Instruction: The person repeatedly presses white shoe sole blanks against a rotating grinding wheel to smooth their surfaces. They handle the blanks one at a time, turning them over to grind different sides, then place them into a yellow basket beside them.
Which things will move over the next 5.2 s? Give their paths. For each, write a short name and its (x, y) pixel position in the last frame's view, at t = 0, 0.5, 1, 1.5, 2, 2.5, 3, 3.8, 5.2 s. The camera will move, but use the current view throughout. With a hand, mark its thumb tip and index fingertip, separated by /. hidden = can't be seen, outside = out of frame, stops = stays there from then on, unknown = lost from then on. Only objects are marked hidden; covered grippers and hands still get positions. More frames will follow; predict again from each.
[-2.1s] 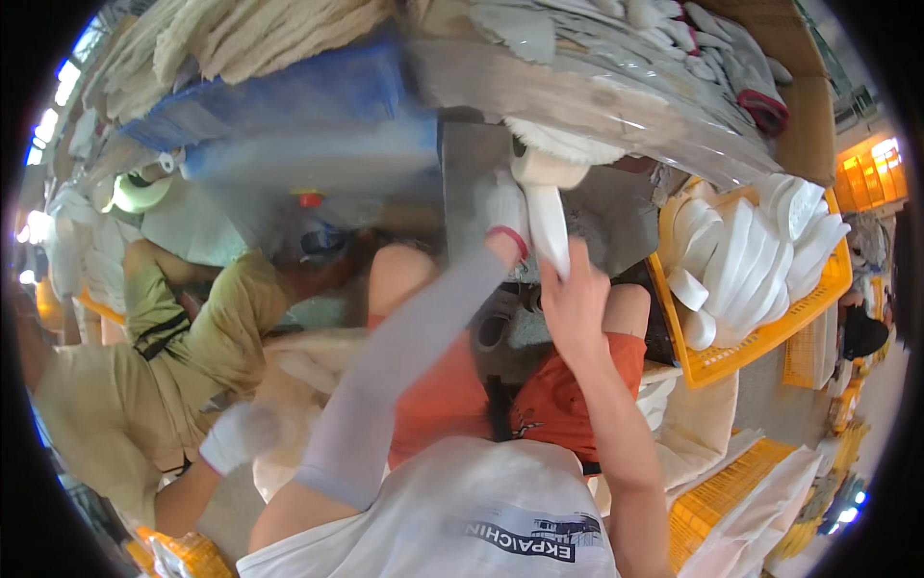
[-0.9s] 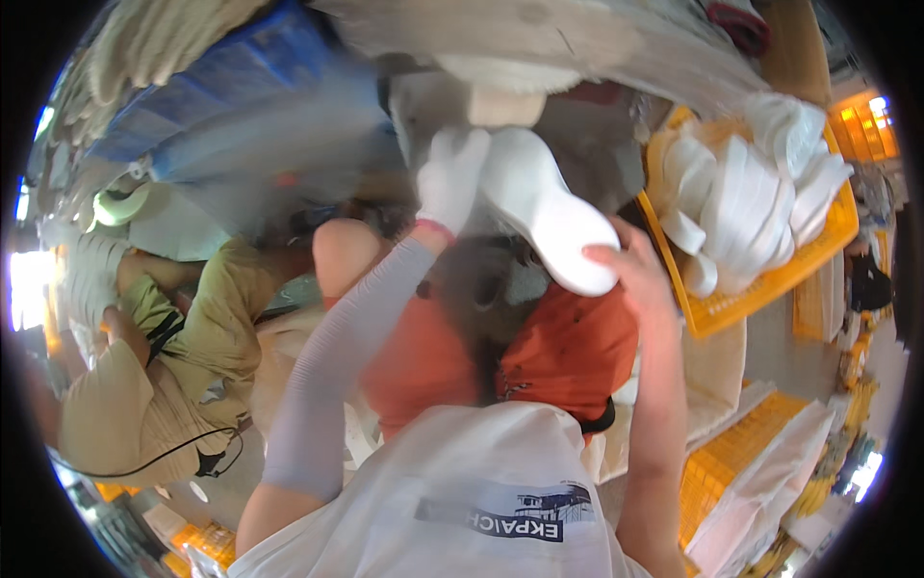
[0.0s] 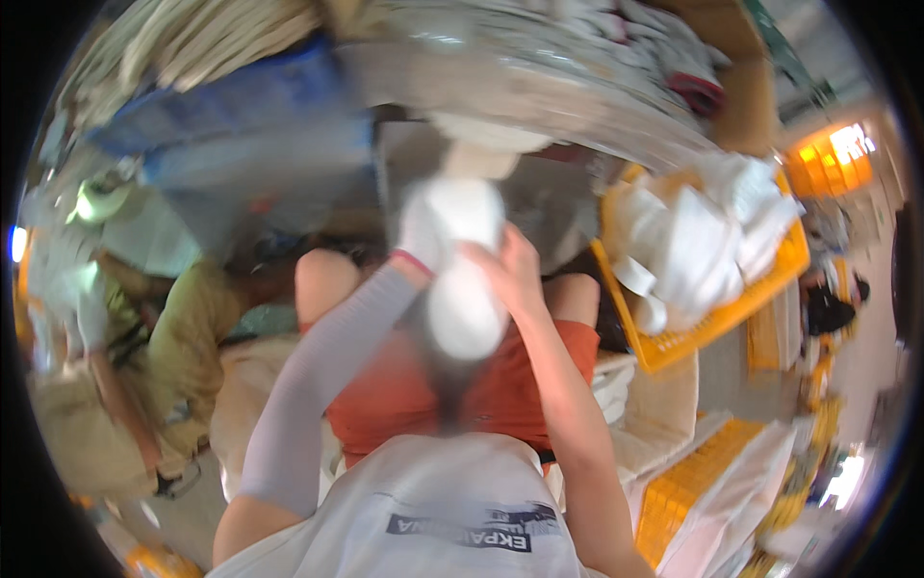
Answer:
white shoe sole blank: (465, 267) (570, 416) (570, 416) (570, 416) (570, 416) (570, 416) hidden hidden hidden
white shoe sole blank: hidden (717, 263) (717, 282) (718, 281) (713, 285) (653, 311) (540, 232) (524, 240) (473, 229)
white shoe sole blank: hidden (700, 243) (700, 277) (699, 287) (683, 287) (690, 292) (697, 298) stops
white shoe sole blank: hidden (670, 228) (665, 233) (664, 248) (661, 240) (662, 258) (662, 277) stops
left hand: (430, 184)/(459, 181) (581, 263)/(579, 273) (686, 252)/(668, 255) (692, 279)/(661, 272) (683, 268)/(659, 227) (665, 279)/(675, 292) (532, 220)/(537, 215) (506, 187)/(512, 183) (488, 212)/(484, 208)
right hand: (466, 255)/(482, 235) (674, 263)/(700, 267) (689, 289)/(697, 296) (702, 296)/(709, 292) (733, 290)/(730, 284) (707, 328)/(710, 329) (560, 288)/(589, 251) (544, 219)/(559, 195) (514, 186)/(526, 173)

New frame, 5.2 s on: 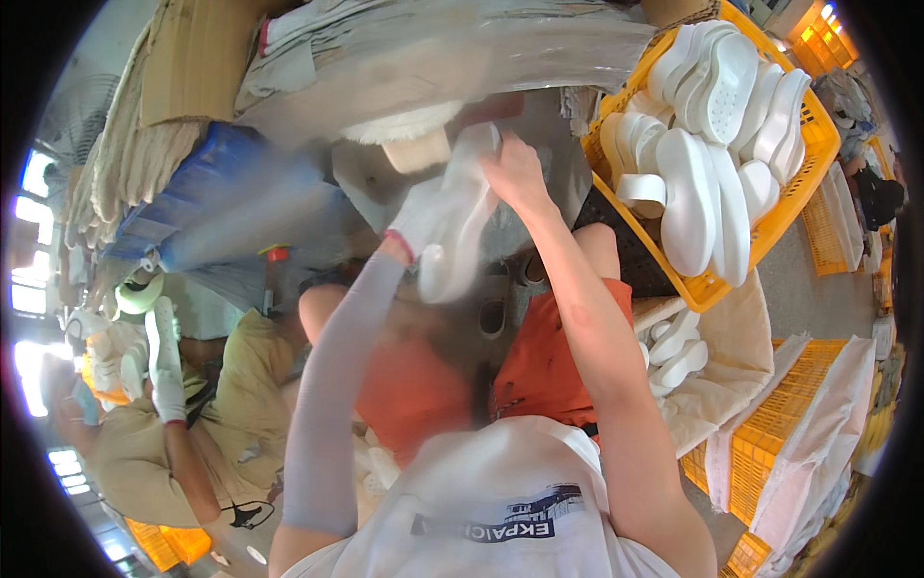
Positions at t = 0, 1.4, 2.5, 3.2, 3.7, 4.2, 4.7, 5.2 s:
white shoe sole blank: (461, 214) (435, 202) (455, 187) (490, 237) (445, 244) (481, 242) (467, 222) (517, 197)
left hand: (469, 193)/(469, 190) (428, 164)/(457, 161) (436, 157)/(460, 150) (459, 153)/(483, 160) (416, 173)/(421, 178) (458, 188)/(467, 172) (458, 200)/(450, 182) (505, 161)/(500, 151)
right hand: (485, 159)/(497, 141) (432, 235)/(454, 219) (456, 220)/(470, 202) (448, 207)/(456, 179) (452, 220)/(460, 203) (498, 193)/(498, 190) (481, 185)/(478, 182) (526, 153)/(522, 159)

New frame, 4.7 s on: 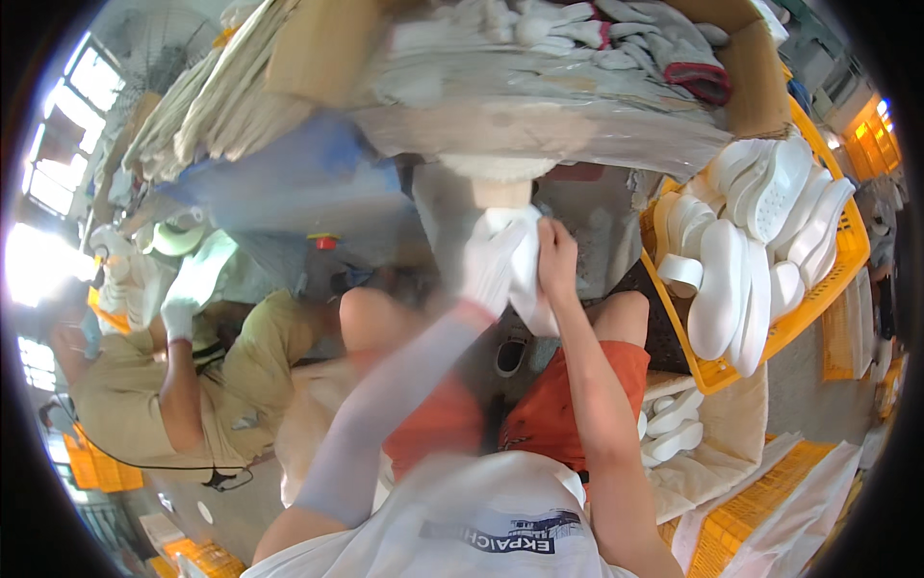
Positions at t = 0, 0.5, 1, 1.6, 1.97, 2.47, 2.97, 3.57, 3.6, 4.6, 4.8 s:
white shoe sole blank: (525, 267) (574, 255) (514, 293) (505, 255) (672, 427) hidden hidden hidden hidden hidden hidden
white shoe sole blank: (752, 306) (752, 306) (752, 306) (752, 306) (750, 307) (657, 332) (578, 214) (591, 242) (593, 238) (525, 233) (520, 259)
left hand: (522, 245)/(517, 226) (570, 219)/(567, 208) (470, 233)/(481, 220) (460, 206)/(512, 211) (674, 363)/(671, 348) (646, 287)/(662, 293) (563, 208)/(564, 201) (575, 226)/(565, 215) (578, 227)/(566, 215) (526, 230)/(514, 232) (531, 234)/(532, 238)
right hand: (542, 235)/(539, 231) (588, 214)/(581, 218) (545, 342)/(540, 306) (509, 264)/(508, 257) (757, 325)/(772, 317) (702, 315)/(702, 297) (585, 230)/(608, 205) (599, 253)/(618, 228) (608, 260)/(629, 234) (571, 205)/(573, 206) (559, 208)/(573, 197)

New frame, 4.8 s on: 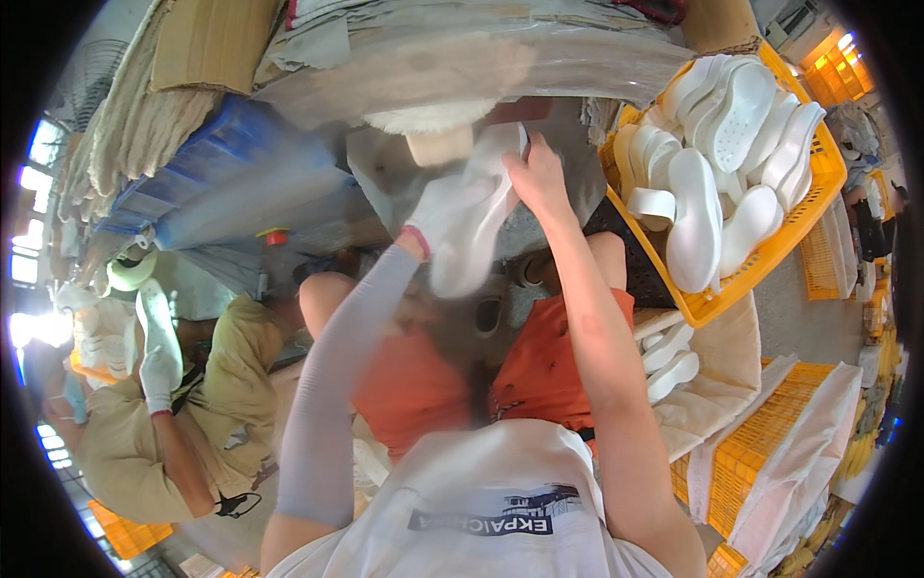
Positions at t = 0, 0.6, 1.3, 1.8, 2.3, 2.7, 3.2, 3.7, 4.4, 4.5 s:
white shoe sole blank: (476, 214) (544, 199) (471, 205) (480, 171) (488, 181) (474, 182) (502, 243) (479, 223) (502, 252) (500, 248)
left hand: (483, 185)/(486, 190) (542, 212)/(541, 195) (449, 165)/(475, 165) (452, 152)/(476, 161) (469, 149)/(467, 154) (450, 155)/(478, 159) (463, 190)/(504, 197) (450, 166)/(484, 153) (462, 156)/(494, 161) (447, 163)/(496, 167)
right hand: (510, 153)/(524, 141) (558, 221)/(554, 207) (456, 242)/(481, 222) (471, 196)/(494, 184) (473, 221)/(479, 191) (474, 213)/(482, 202) (520, 307)/(524, 302) (497, 267)/(481, 244) (481, 229)/(480, 196) (490, 235)/(485, 201)

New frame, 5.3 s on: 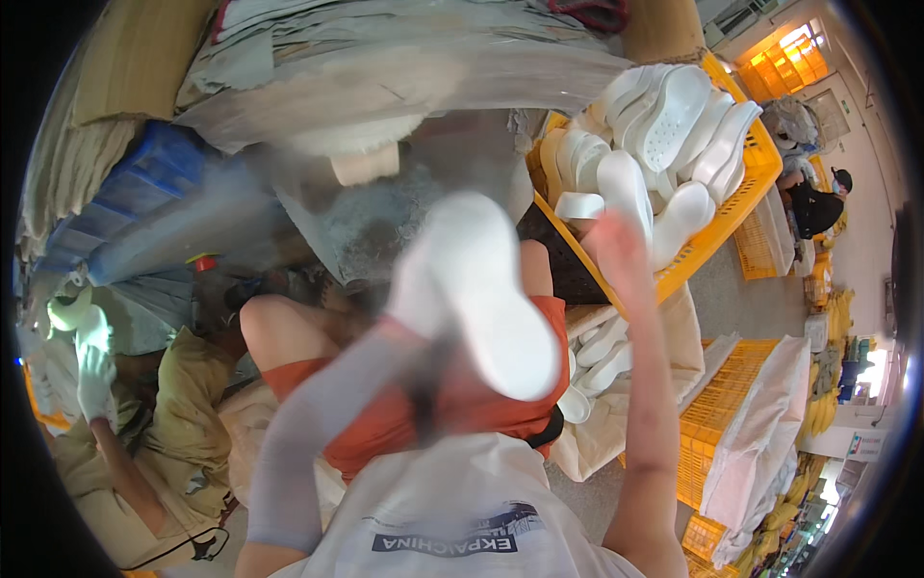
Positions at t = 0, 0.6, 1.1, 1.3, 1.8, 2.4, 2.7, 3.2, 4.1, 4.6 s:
white shoe sole blank: (625, 202) (504, 270) (450, 166) (420, 175) (473, 187) (418, 181) (406, 195) (442, 223) (423, 243) (426, 180)
left hand: (438, 240)/(465, 223) (505, 248)/(516, 242) (429, 160)/(429, 154) (398, 195)/(381, 188) (439, 160)/(439, 159) (389, 184)/(378, 186) (409, 202)/(395, 189) (433, 198)/(441, 192) (370, 198)/(392, 194) (373, 175)/(403, 172)
right hand: (596, 252)/(608, 223) (559, 245)/(560, 212) (457, 182)/(477, 156) (445, 164)/(453, 164) (505, 224)/(522, 189) (461, 179)/(452, 177) (453, 165)/(453, 171) (451, 216)/(474, 189) (415, 295)/(430, 273) (404, 234)/(422, 212)

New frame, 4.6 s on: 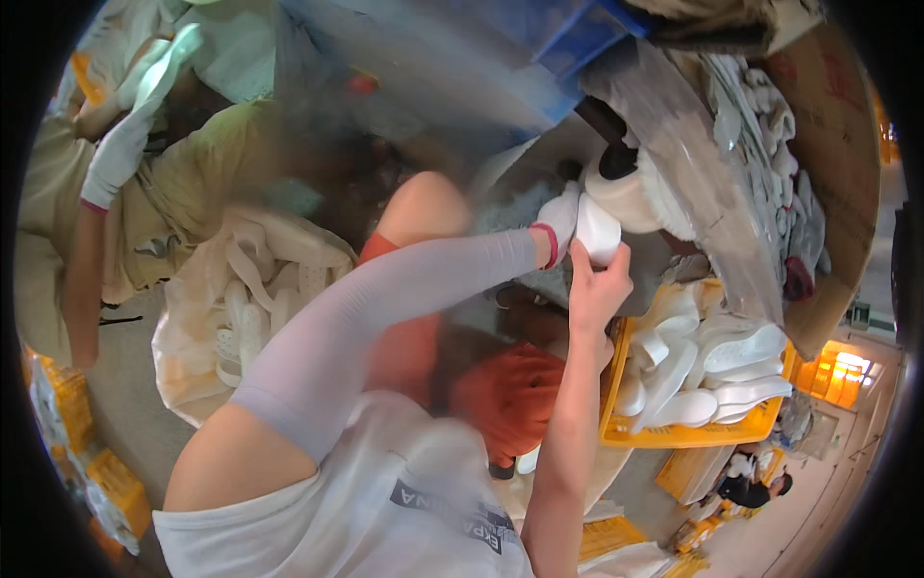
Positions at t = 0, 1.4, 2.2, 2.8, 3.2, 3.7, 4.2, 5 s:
white shoe sole blank: (598, 228) (571, 293) (549, 283) (567, 284) (553, 258) (549, 289) (531, 289) (545, 292)
left hand: (574, 185)/(594, 208) (589, 192)/(597, 211) (579, 199)/(594, 203) (572, 229)/(574, 213) (563, 169)/(584, 184) (567, 195)/(575, 194) (566, 194)/(568, 187) (574, 261)/(555, 242)
right hand: (575, 258)/(597, 257) (561, 273)/(584, 250) (591, 275)/(572, 269) (578, 314)/(587, 302) (560, 262)/(581, 249) (579, 294)/(571, 278) (552, 295)/(540, 278) (575, 309)/(560, 288)

